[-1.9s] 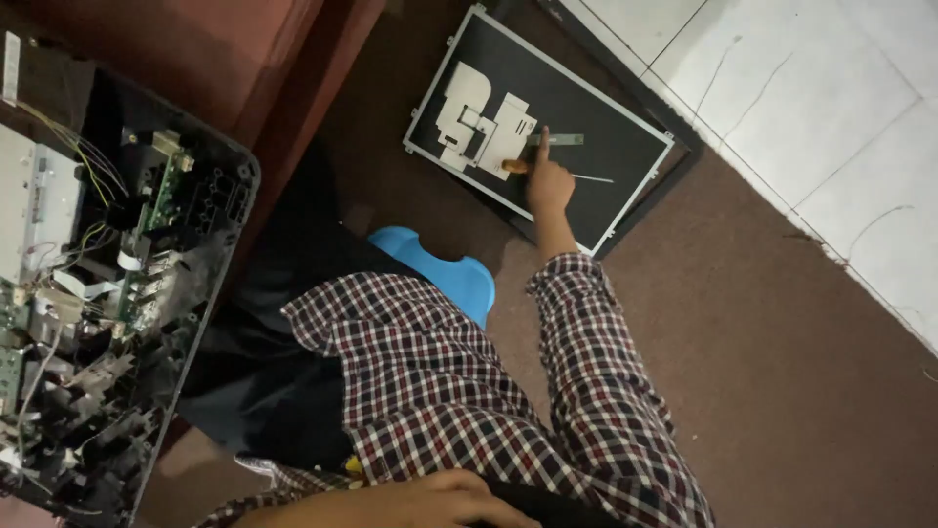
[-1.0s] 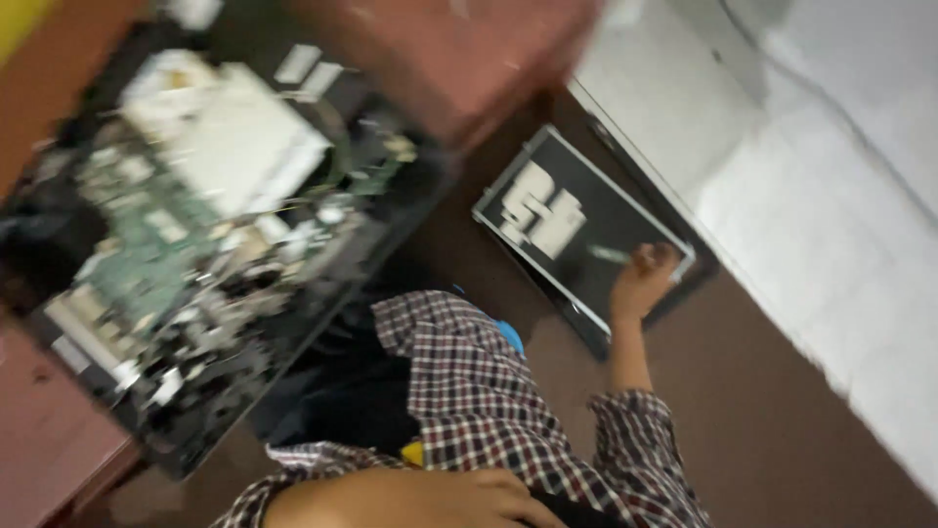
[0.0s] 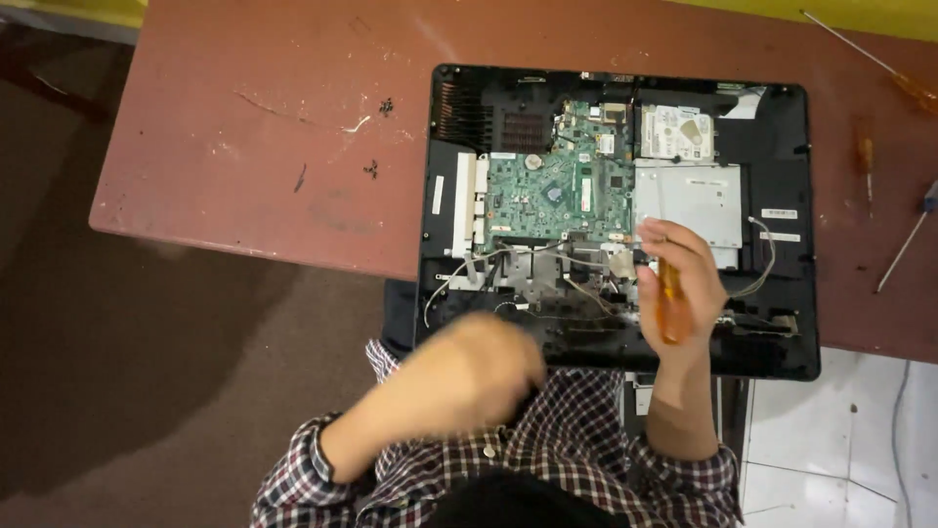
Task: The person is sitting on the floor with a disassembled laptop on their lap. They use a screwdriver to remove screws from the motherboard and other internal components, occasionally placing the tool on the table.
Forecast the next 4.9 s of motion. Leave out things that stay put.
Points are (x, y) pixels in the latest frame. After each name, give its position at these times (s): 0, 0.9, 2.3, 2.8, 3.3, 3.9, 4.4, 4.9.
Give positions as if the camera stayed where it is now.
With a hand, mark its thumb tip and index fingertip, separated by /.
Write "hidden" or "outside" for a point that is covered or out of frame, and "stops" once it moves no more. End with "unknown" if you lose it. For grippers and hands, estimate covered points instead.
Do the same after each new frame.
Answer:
large orange-handled screwdriver: (668, 271) (700, 198) (703, 191) (690, 201) (694, 191) stops
silver coin cell battery: (532, 161) (538, 161) (543, 147) (541, 184) (684, 335) (933, 293) (919, 288) (919, 288)
left hand: (514, 376)/(528, 395) (536, 179)/(528, 161) (538, 161)/(544, 141) (537, 200)/(542, 169) (670, 352)/(681, 293) (701, 373)/(714, 358) (685, 368)/(690, 368) (652, 377)/(662, 354)
right hand: (642, 268)/(644, 247) (712, 211)/(689, 204) (719, 202)/(685, 196) (705, 220)/(677, 199) (686, 332)/(688, 328) (937, 295)/(926, 299) outside/(924, 300) outside

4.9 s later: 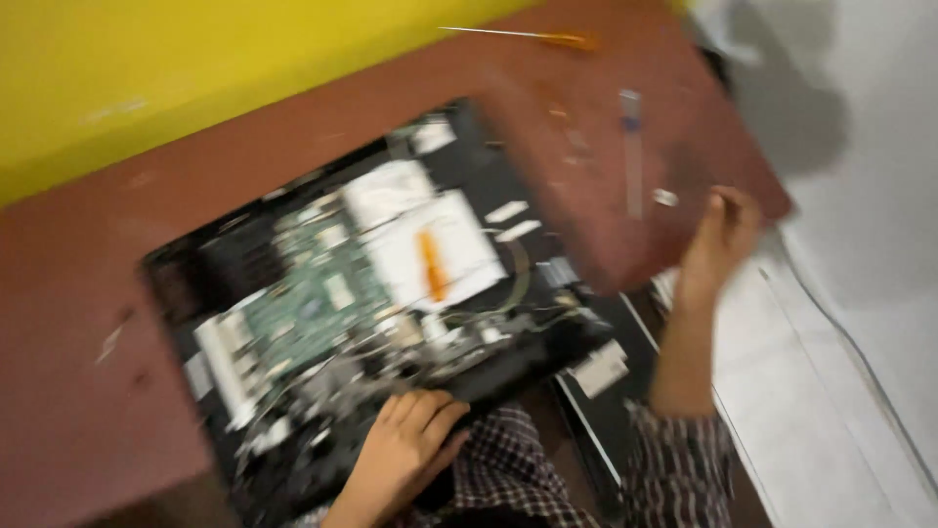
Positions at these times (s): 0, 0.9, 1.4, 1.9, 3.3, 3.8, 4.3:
large orange-handled screwdriver: (425, 242) (324, 303) (350, 313) (353, 301) (337, 234) (266, 204) (277, 198)
right hand: (703, 203)/(697, 197) (334, 298)/(333, 289) (350, 309)/(341, 301) (355, 299)/(354, 310) (343, 235)/(349, 203) (230, 213)/(239, 159) (275, 180)/(271, 179)

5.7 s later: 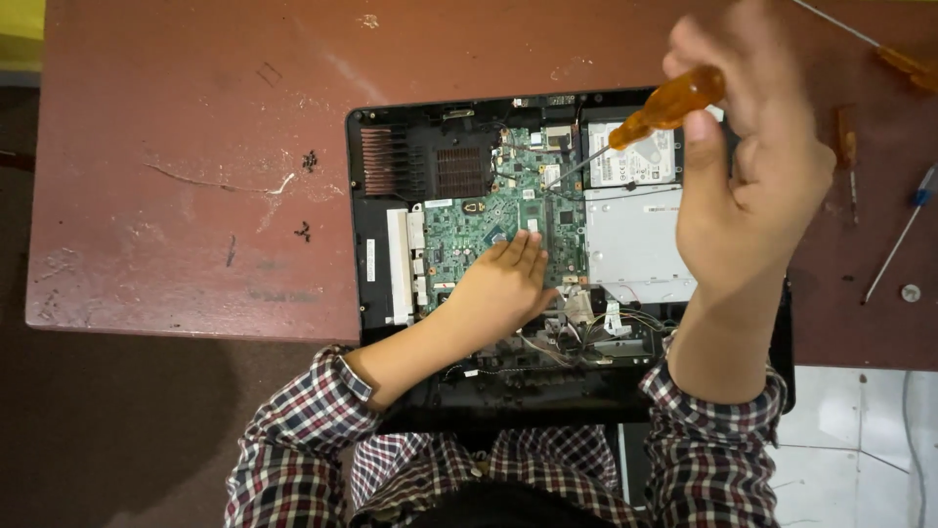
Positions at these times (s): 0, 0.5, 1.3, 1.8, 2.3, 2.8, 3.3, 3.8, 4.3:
large orange-handled screwdriver: (642, 125) (613, 137) (631, 143) (663, 123) (634, 143) (626, 147) (645, 172) (643, 160) (648, 127)
right hand: (692, 107)/(740, 27) (655, 137)/(643, 71) (649, 120)/(653, 86) (697, 106)/(697, 69) (657, 143)/(641, 71) (667, 152)/(653, 62) (624, 159)/(730, 110) (589, 171)/(595, 156) (555, 181)/(556, 175)

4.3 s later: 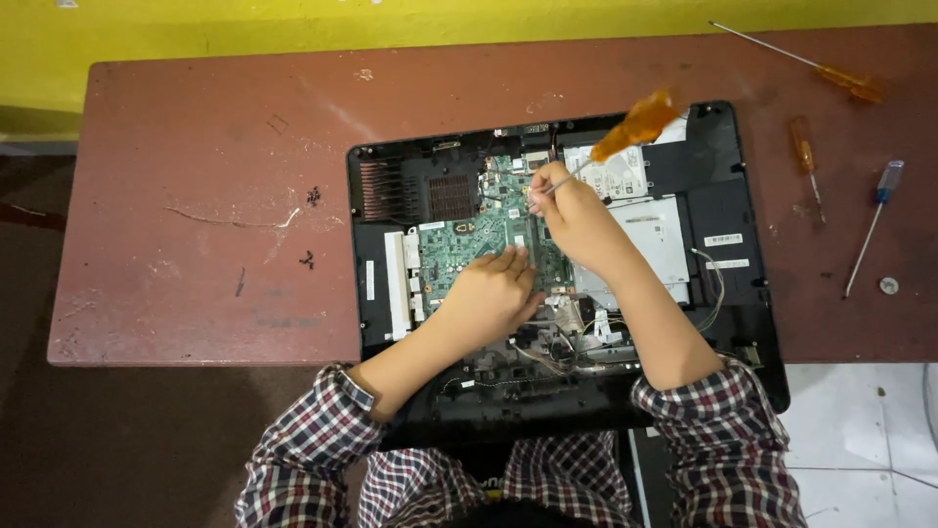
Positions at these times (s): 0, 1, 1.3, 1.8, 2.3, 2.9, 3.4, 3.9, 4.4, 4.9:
large orange-handled screwdriver: (613, 142) (630, 154) (670, 141) (733, 133) outside (899, 400) (888, 406) (895, 402) (905, 398) (908, 413)
left hand: (539, 297)/(533, 268) (540, 296)/(533, 268) (538, 295)/(533, 269) (528, 280)/(527, 262) (525, 265)/(527, 257) (516, 259)/(516, 256) stops
right hand: (535, 196)/(536, 191) (547, 200)/(547, 202) (556, 180)/(554, 190) (630, 140)/(618, 154) outside (880, 311)/(868, 300) (880, 316)/(864, 309) (881, 320)/(858, 304) (867, 321)/(842, 318) (883, 324)/(860, 315)

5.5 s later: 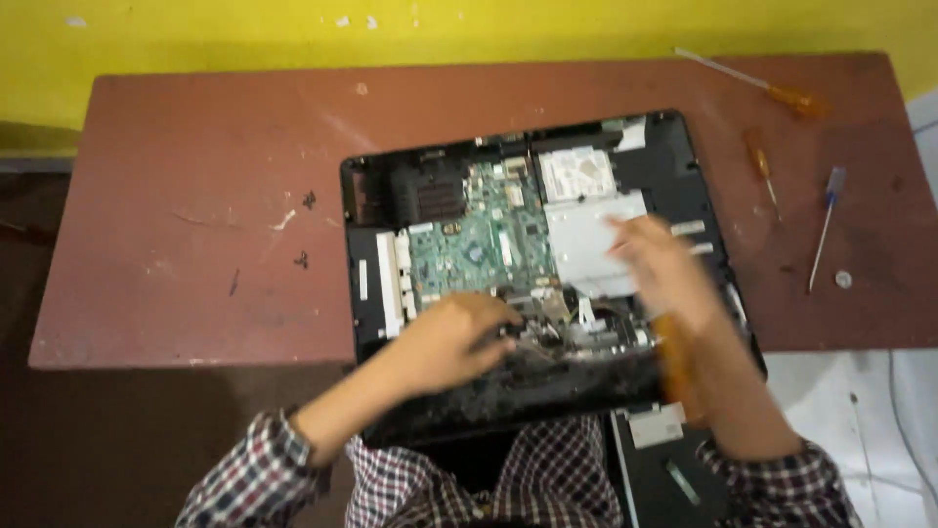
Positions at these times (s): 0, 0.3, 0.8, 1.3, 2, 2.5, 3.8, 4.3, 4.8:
large orange-handled screwdriver: (668, 337) (563, 311) (548, 298) (531, 290) (529, 289) (526, 284) (543, 244) (595, 325) (803, 489)
small wireless card with white label: (513, 194) (513, 194) (513, 194) (510, 196) (510, 195) (508, 197) (505, 175) (597, 200) (881, 422)
left hand: (510, 342)/(519, 315) (548, 317)/(556, 287) (528, 274)/(526, 273) (506, 202)/(497, 194) (505, 194)/(499, 193) (504, 204)/(499, 203) (506, 194)/(497, 165) (576, 223)/(592, 178) outside
right hand: (622, 241)/(612, 229) (571, 238)/(548, 204) (535, 233)/(520, 212) (531, 219)/(514, 207) (532, 219)/(519, 212) (521, 203)/(517, 198) (537, 183)/(539, 164) (590, 233)/(601, 220) (850, 431)/(851, 438)

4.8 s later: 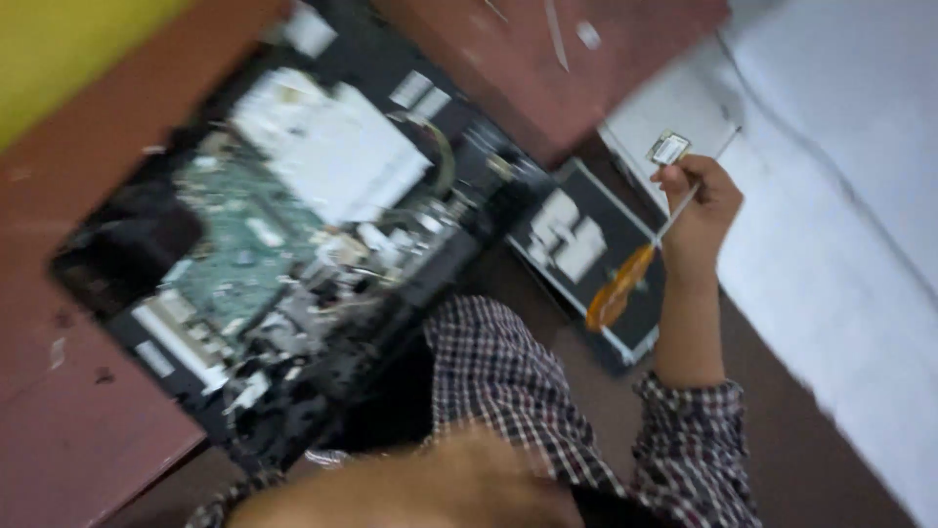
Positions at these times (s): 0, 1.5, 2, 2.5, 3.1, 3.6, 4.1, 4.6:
large orange-handled screwdriver: (649, 249) (584, 141) (604, 273) (558, 332) (240, 405) (170, 413) (163, 423) (76, 445)
small wireless card with white label: (668, 150) (595, 72) (582, 77) stops
right hand: (659, 173)/(661, 179) (592, 86)/(611, 88) (606, 179)/(604, 181) (552, 219)/(542, 229) (293, 190)/(262, 90) (321, 118)/(315, 134) (292, 118)/(312, 57) (287, 101)/(312, 64)

